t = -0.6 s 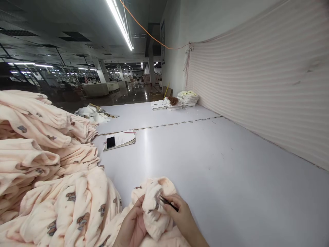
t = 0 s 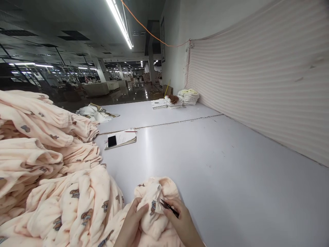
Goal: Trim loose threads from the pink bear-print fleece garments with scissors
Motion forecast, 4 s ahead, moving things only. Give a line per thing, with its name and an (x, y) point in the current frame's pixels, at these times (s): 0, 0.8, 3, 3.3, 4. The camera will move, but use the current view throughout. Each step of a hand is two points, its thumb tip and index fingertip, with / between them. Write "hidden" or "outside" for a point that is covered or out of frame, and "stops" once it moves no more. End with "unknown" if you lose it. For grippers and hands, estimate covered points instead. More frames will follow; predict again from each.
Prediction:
pink bear-print fleece garment: (154, 209) (154, 210) (150, 217) (150, 223) (141, 234)
black thread snips: (169, 208) (168, 208) (159, 229) (172, 232) (161, 230)
left hand: (150, 202)/(148, 202) (150, 205)/(149, 201) (148, 202)/(147, 194) (139, 209)/(134, 193) (131, 213)/(139, 199)
right hand: (166, 210)/(163, 204) (165, 210)/(162, 202) (162, 236)/(153, 219) (166, 231)/(166, 229) (162, 237)/(154, 227)

